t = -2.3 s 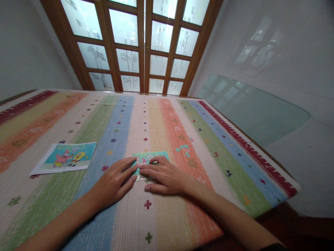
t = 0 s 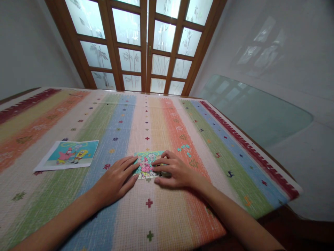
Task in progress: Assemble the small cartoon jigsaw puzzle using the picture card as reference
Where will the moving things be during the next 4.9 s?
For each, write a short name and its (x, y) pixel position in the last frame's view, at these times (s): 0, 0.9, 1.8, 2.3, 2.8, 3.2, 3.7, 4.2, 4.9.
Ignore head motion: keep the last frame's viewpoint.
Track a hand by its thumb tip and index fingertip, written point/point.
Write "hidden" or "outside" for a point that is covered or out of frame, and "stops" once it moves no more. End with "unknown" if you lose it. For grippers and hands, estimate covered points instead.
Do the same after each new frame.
pinkish jigsaw piece: (153, 167) (144, 165) (143, 164) hidden hidden hidden hidden hidden hidden
pale turquoise jigsaw piece: (188, 155) (188, 155) (188, 155) (188, 155) (188, 155) (189, 154) (187, 153) (181, 153) (164, 163)
right hand: (154, 181)/(151, 175) (144, 186)/(142, 170) (145, 187)/(142, 168) (176, 149)/(173, 147) (190, 149)/(188, 150) (190, 155)/(187, 154) (189, 154)/(185, 154) (182, 156)/(181, 157) (169, 167)/(166, 172)

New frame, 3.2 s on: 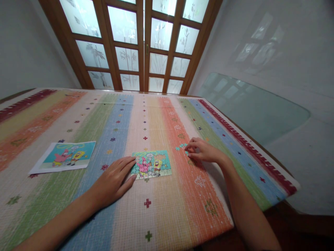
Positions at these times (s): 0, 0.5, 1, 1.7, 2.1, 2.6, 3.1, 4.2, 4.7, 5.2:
pale turquoise jigsaw piece: (187, 153) (185, 152) (179, 152) (162, 162) (160, 161) (160, 159) stops
right hand: (188, 154)/(186, 153) (187, 153)/(183, 152) (180, 155)/(179, 156) (167, 166)/(164, 171) (164, 165)/(161, 169) (162, 164)/(159, 165) (161, 163)/(159, 165) (161, 159)/(160, 162) (161, 160)/(158, 163) (163, 163)/(159, 166)

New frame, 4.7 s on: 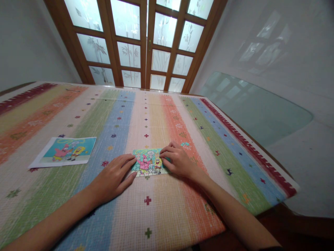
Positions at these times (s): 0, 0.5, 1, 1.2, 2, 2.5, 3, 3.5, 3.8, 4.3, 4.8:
turquoise jigsaw piece: (178, 147) (178, 147) (178, 147) (178, 147) (178, 147) (178, 147) (178, 147) (178, 147) (178, 147) (174, 149) (164, 159)
right hand: (162, 158)/(159, 161) (164, 161)/(159, 164) (161, 168)/(158, 154) (161, 171)/(158, 153) (166, 158)/(162, 153) (185, 146)/(182, 145) (184, 147)/(181, 146) (184, 146)/(182, 147) (181, 148)/(178, 148) (175, 149)/(177, 150) (164, 159)/(164, 161)

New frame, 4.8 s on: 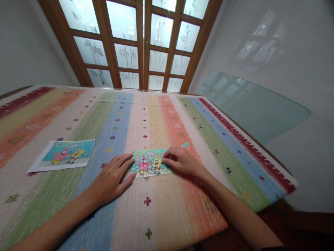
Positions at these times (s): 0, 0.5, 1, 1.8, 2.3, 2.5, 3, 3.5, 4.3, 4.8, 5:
turquoise jigsaw piece: (163, 159) (164, 160) (161, 161) (158, 158) (157, 156) (156, 156) (156, 156) (156, 156) hidden hidden hidden
turquoise jigsaw piece: (183, 145) (183, 145) (183, 145) (183, 145) (183, 145) (183, 145) (183, 145) (183, 145) (183, 145) (181, 150) (175, 156)
right hand: (164, 160)/(163, 161) (166, 163)/(163, 163) (164, 165)/(161, 169) (161, 167)/(154, 166) (159, 168)/(154, 163) (157, 169)/(154, 162) (155, 171)/(154, 162) (156, 169)/(156, 162) (187, 147)/(183, 146) (183, 151)/(184, 152) (177, 156)/(177, 156)

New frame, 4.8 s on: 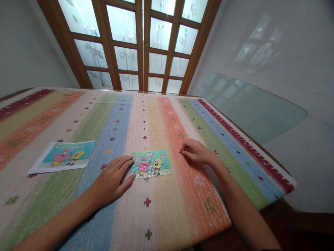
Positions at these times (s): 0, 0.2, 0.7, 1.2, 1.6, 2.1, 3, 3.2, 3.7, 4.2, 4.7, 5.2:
turquoise jigsaw piece: (181, 151) (174, 156) (163, 167) (159, 169) (160, 167) (152, 164) (143, 164) (142, 163) (138, 161) (137, 160) hidden hidden
right hand: (182, 152)/(183, 153) (176, 157)/(176, 157) (163, 171)/(163, 171) (166, 179)/(159, 174) (167, 177)/(162, 174) (155, 184)/(150, 168) (146, 187)/(142, 166) (144, 185)/(141, 165) (139, 182)/(137, 164) (138, 183)/(136, 163) (142, 176)/(138, 158) (187, 140)/(181, 139)

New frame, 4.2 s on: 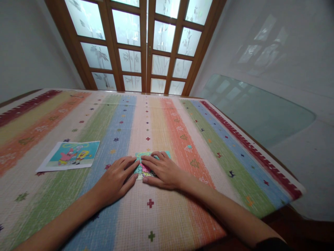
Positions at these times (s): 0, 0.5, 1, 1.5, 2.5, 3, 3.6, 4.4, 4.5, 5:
turquoise jigsaw piece: (189, 147) (189, 147) (189, 147) (189, 147) (167, 157) stops
right hand: (141, 183)/(139, 163) (145, 177)/(141, 158) (190, 141)/(184, 140) (190, 148)/(186, 148) (169, 159)/(164, 159) (167, 159)/(164, 159) (168, 158)/(167, 159) (169, 159)/(165, 160) (171, 158)/(165, 158) (169, 162)/(163, 163)

